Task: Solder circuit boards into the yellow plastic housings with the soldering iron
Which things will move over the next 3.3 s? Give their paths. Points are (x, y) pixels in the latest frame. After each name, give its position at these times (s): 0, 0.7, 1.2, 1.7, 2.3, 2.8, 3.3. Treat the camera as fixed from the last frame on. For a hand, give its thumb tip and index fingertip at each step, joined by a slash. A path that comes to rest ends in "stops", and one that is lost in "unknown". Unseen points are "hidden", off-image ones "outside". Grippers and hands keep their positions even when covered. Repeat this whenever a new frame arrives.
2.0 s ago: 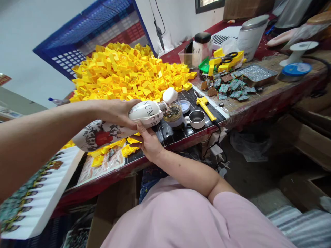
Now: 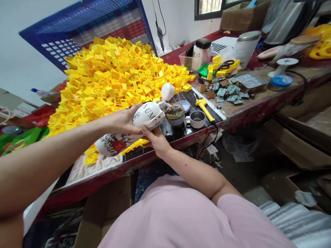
white printed thermos bottle: (132, 128) (136, 128) (143, 155) (151, 146) (163, 149) (167, 128) (201, 55)
white steel-lined thermos cup cap: (198, 119) (198, 119) (198, 119) (198, 119) (175, 113) (161, 81) outside
left hand: (146, 130)/(145, 105) (139, 137)/(132, 104) (144, 170)/(142, 134) (154, 159)/(147, 126) (170, 157)/(168, 127) (172, 138)/(157, 110) (199, 84)/(187, 39)
right hand: (138, 126)/(142, 124) (145, 126)/(152, 126) outside/(135, 88) (183, 114)/(191, 92) (188, 113)/(162, 112) (173, 168)/(182, 112) (181, 100)/(209, 59)

